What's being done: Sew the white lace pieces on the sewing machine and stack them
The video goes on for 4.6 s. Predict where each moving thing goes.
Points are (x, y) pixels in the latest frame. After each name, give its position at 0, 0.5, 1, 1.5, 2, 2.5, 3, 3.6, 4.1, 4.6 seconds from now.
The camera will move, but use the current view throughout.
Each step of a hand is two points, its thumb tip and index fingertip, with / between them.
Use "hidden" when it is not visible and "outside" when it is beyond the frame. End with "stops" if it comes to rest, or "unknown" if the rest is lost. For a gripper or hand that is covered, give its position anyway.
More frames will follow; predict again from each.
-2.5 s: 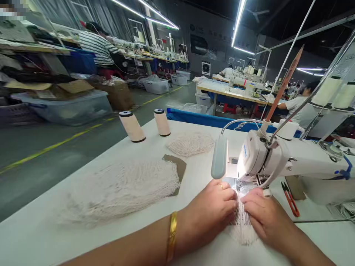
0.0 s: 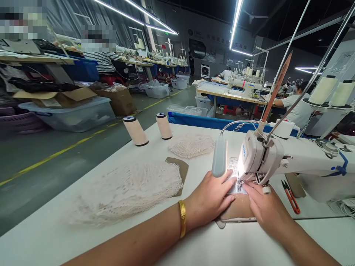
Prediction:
white lace piece: (236, 177) (220, 213) (221, 234) (227, 219) (231, 224) (233, 229) (232, 230) (236, 216) (233, 212) (235, 208)
left hand: (233, 195)/(235, 186) (227, 190)/(227, 192) (228, 210)/(226, 207) (236, 203)/(229, 202) (239, 203)/(231, 212) (239, 207)/(239, 211) (241, 202)/(235, 213) (233, 201)/(232, 214) (234, 196)/(234, 206) (235, 195)/(235, 206)
right hand: (256, 199)/(241, 185) (234, 218)/(223, 206) (243, 222)/(235, 227) (243, 207)/(245, 213) (244, 202)/(242, 205) (245, 202)/(245, 211) (244, 202)/(245, 210) (244, 198)/(243, 204) (249, 198)/(240, 199) (250, 196)/(241, 196)

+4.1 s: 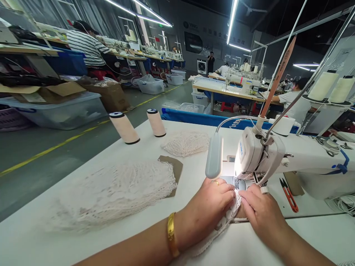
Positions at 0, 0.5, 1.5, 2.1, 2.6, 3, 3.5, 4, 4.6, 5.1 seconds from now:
white lace piece: (230, 213) (232, 208) (233, 188) (232, 191) (230, 186) (233, 189) (232, 182) (232, 176) (240, 212) (241, 191)
left hand: (231, 196)/(231, 206) (232, 195)/(232, 206) (226, 196)/(230, 198) (232, 208)/(230, 223) (231, 201)/(231, 209) (232, 206)/(234, 217) (229, 197)/(228, 208) (231, 192)/(232, 198) (226, 191)/(227, 199) (232, 203)/(236, 211)
right hand: (247, 198)/(237, 198) (248, 195)/(239, 195) (243, 192)/(241, 199) (249, 205)/(240, 209) (249, 201)/(243, 207) (251, 204)/(244, 210) (250, 200)/(240, 199) (248, 196)/(239, 193) (250, 200)/(249, 206) (251, 211)/(239, 215)

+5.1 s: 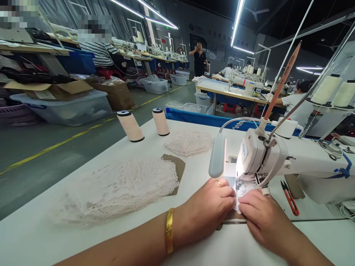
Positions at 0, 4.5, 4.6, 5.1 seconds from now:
white lace piece: (242, 192) (187, 144) stops
white lace piece: hidden (148, 189) (149, 188) (208, 259)
left hand: (233, 203)/(237, 212) (141, 198)/(127, 213) (135, 198)/(121, 214) (211, 214)/(213, 209)
right hand: (251, 212)/(239, 216) (250, 203)/(243, 200) (250, 203)/(242, 201) (247, 204)/(239, 202)

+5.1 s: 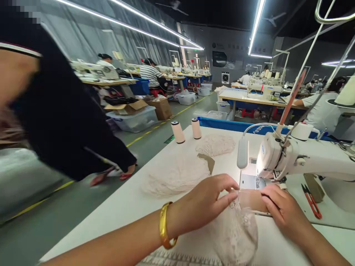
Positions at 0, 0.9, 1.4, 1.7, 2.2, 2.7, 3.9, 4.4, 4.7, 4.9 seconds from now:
white lace piece: (236, 231) (256, 228) (258, 229) (258, 229) (258, 229) (258, 222) (259, 212) (260, 210) (257, 198) (257, 197)
left hand: (236, 198)/(238, 196) (258, 203)/(252, 202) (258, 202)/(249, 208) (261, 202)/(254, 201) (260, 204)/(253, 206) (252, 196)/(252, 197) (255, 193)/(252, 201) (253, 195)/(254, 201) unknown
right hand: (266, 199)/(258, 196) (260, 203)/(261, 205) (260, 200)/(261, 207) (262, 200)/(262, 208) (263, 200)/(263, 209) (261, 193)/(262, 199) (268, 193)/(259, 189) (268, 194)/(259, 190) (253, 212)/(256, 201) (255, 211)/(259, 208)

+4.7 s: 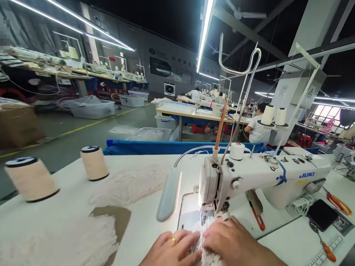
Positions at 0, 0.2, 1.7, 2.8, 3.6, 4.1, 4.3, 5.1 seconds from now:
white lace piece: (206, 244) (204, 246) (205, 248) (208, 229) (203, 225) (205, 219) (203, 215) (201, 209)
right hand: outside/(204, 251) outside/(208, 260) outside (220, 240)/(209, 251) (222, 246)/(206, 251) (220, 238)/(208, 244) (219, 235)/(207, 234) (218, 234)/(208, 225)

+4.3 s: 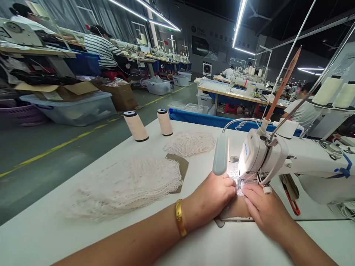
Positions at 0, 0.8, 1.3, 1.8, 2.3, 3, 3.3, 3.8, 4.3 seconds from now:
white lace piece: (238, 179) (236, 174) (236, 190) (241, 205) (241, 212) (240, 209) (240, 202) (240, 195) (238, 187)
left hand: (234, 189)/(236, 197) (234, 190)/(230, 188) (225, 192)/(221, 204) (234, 198)/(222, 206) (235, 203)/(233, 212) (232, 198)/(228, 208) (235, 207)/(236, 215) (230, 203)/(231, 212) (227, 205)/(226, 216)
right hand: (250, 198)/(240, 194) (250, 198)/(241, 187) (257, 204)/(249, 210) (260, 197)/(255, 204) (256, 210)/(250, 218) (253, 212)/(239, 212) (255, 212)/(241, 213) (255, 209)/(238, 205) (254, 210)/(239, 208)

